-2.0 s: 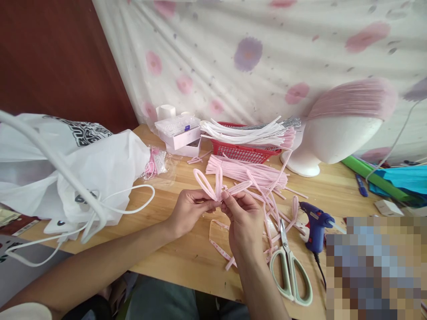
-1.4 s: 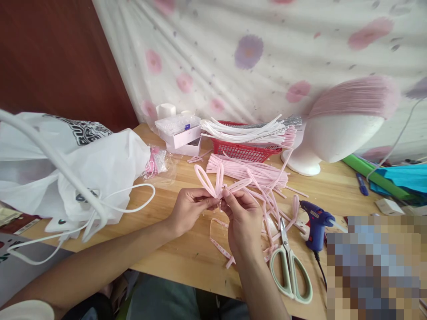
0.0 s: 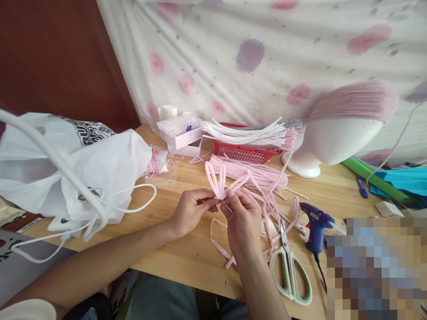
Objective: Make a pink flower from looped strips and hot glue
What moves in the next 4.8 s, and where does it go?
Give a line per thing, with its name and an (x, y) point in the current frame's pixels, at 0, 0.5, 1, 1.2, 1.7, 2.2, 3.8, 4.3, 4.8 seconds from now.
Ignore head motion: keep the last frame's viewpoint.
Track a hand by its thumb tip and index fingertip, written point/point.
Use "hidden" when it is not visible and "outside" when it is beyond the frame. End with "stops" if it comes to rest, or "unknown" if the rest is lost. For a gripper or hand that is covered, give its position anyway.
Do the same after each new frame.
pink looped flower: (220, 184) (215, 178) (212, 175) (212, 176) (213, 177) (212, 178) (210, 173) stops
left hand: (226, 199)/(226, 202) (220, 194)/(218, 199) (220, 193)/(219, 194) (220, 193)/(219, 195) (220, 196)/(220, 197) (220, 195)/(218, 199) (218, 191)/(215, 193) stops
right hand: (228, 190)/(227, 195) (241, 200)/(239, 208) (227, 195)/(224, 190) (224, 195)/(222, 193) (229, 197)/(226, 192) (236, 202)/(230, 208) unknown

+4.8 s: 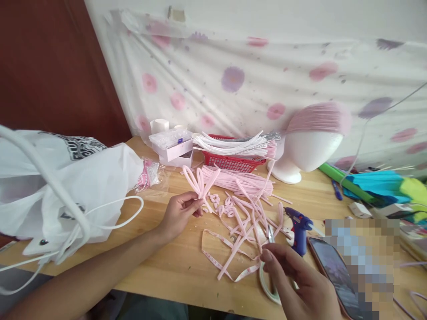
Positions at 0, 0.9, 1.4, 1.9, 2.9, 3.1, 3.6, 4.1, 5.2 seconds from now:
pink looped flower: (199, 184) (201, 185) (202, 186) (202, 187) (203, 189) (203, 189) (200, 190) (197, 191) (197, 193)
pink pipe cleaner petal loop: (280, 216) (282, 212) (280, 202) (277, 187) (221, 196) (219, 195) (220, 193) stops
left hand: (207, 201)/(205, 204) (206, 203)/(205, 206) (208, 203)/(206, 207) (208, 204)/(206, 207) (210, 206)/(207, 212) (211, 206)/(207, 212) (209, 206)/(209, 212) (209, 208)/(209, 216) (209, 207)/(213, 207)
right hand: (267, 252)/(266, 252) (277, 220)/(278, 214) unknown

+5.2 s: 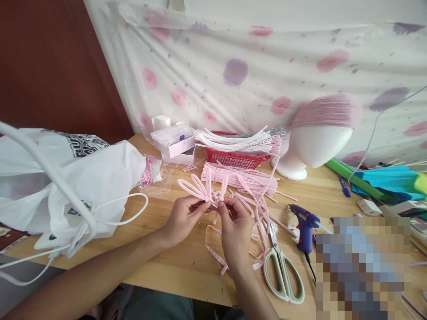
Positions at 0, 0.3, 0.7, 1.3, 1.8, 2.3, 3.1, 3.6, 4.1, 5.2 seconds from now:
pink looped flower: (200, 189) (202, 190) (201, 191) (201, 191) (201, 190) (203, 189) (200, 183) (195, 180) (192, 179) (197, 181)
pink pipe cleaner petal loop: (223, 187) (220, 186) (224, 187) (223, 188) (224, 188) (225, 189) (234, 201) (244, 222) (244, 230) (244, 230)
left hand: (213, 203)/(217, 203) (211, 203)/(218, 206) (211, 204)/(216, 208) (213, 203)/(213, 213) (213, 203)/(213, 214) (211, 203)/(213, 211) (209, 198)/(212, 201) (209, 194)/(209, 195) (208, 194)/(208, 195) (210, 196)/(211, 199)
right hand: (219, 202)/(218, 203) (218, 204)/(214, 204) (216, 206)/(213, 205) (215, 207)/(212, 206) (216, 207)/(212, 206) (215, 207)/(211, 207) (228, 217)/(227, 218) (229, 226)/(224, 232) (301, 235)/(323, 237) (288, 230)/(284, 239)

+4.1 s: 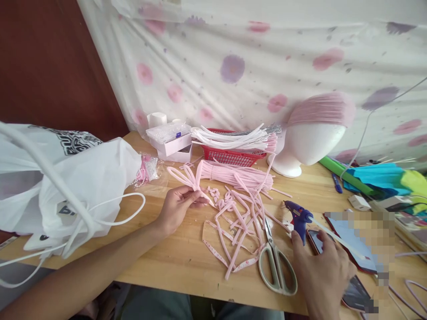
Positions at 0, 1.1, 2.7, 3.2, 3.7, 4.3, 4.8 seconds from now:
pink looped flower: (188, 177) (193, 179) (198, 182) stops
blue hot glue gun: (299, 220) (297, 227) hidden (235, 224) (236, 223) (239, 223) (239, 226)
left hand: (204, 192)/(204, 192) (206, 194)/(207, 197) (208, 199)/(209, 203) stops
right hand: (294, 230)/(315, 232) (282, 226)/(278, 235) unknown

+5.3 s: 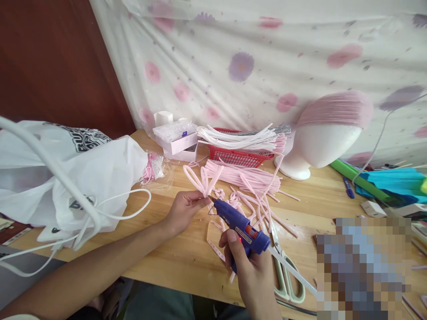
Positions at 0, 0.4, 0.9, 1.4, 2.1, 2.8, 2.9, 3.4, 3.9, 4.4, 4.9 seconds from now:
pink looped flower: (204, 182) (202, 181) (196, 178) (196, 177) (196, 177) (197, 177) (196, 177) (199, 183) (198, 185) stops
pink pipe cleaner petal loop: hidden hidden (247, 227) (247, 227) (233, 212) (238, 196) (227, 182) (218, 179) (217, 182) (219, 182) (220, 183)
blue hot glue gun: (241, 228) (268, 240) (304, 220) (295, 220) stops
left hand: (214, 201)/(215, 204) (214, 198)/(214, 202) (210, 194)/(210, 195) (209, 193)/(210, 194) (209, 194)/(210, 196) (209, 194)/(209, 199) (208, 195)/(209, 201) (209, 199)/(212, 206) (210, 200)/(213, 208) (209, 201)/(213, 207) (210, 201)/(216, 205)
right hand: (228, 231)/(224, 247) (257, 240)/(244, 248) (293, 217)/(289, 225) (281, 217)/(290, 221) (226, 221)/(228, 225) (230, 220)/(227, 221) (225, 204)/(220, 203) (217, 200)/(211, 199) (215, 202)/(212, 202) stops

